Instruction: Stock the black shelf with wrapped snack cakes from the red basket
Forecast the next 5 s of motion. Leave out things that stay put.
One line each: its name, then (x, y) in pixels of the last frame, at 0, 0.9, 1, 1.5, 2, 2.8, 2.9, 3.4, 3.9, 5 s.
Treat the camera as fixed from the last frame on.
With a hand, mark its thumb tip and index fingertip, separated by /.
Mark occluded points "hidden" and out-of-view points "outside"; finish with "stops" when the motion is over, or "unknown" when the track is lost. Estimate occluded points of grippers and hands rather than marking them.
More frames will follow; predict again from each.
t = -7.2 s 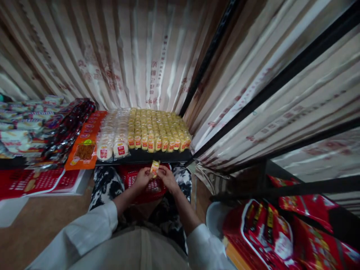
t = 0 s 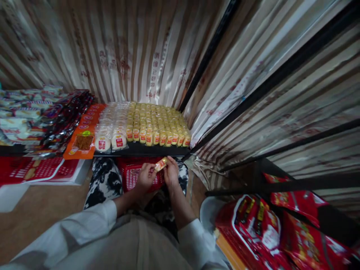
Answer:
yellow wrapped snack cake: (161, 164) (174, 151) (174, 150) (180, 144) (179, 145) (178, 141) (178, 140) (177, 138) stops
left hand: (155, 170)/(156, 168) (169, 149)/(176, 143) (171, 148)/(178, 141) (178, 143)/(186, 138) (179, 142)/(185, 139) (166, 151)/(172, 147) (166, 150)/(171, 146) (164, 149)/(169, 143) (163, 147)/(167, 139) (171, 156)/(178, 151)

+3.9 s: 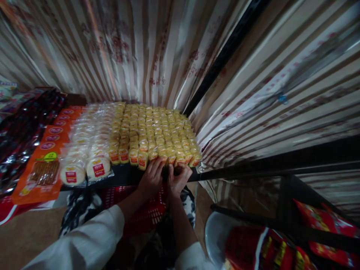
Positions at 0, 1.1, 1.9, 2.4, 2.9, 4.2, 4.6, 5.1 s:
left hand: (160, 175)/(166, 163) (172, 190)/(182, 181) (180, 183)/(186, 172) (181, 182)/(186, 171) (182, 183)/(187, 170) (183, 182)/(188, 170) (181, 183)/(190, 174) (181, 184)/(188, 174)
right hand: (172, 165)/(178, 165) (193, 181)/(189, 171) (174, 133)/(181, 126) (174, 129)/(185, 124) (179, 128)/(188, 124) (183, 116)/(185, 113) (196, 169)/(203, 158) (197, 171)/(201, 161)

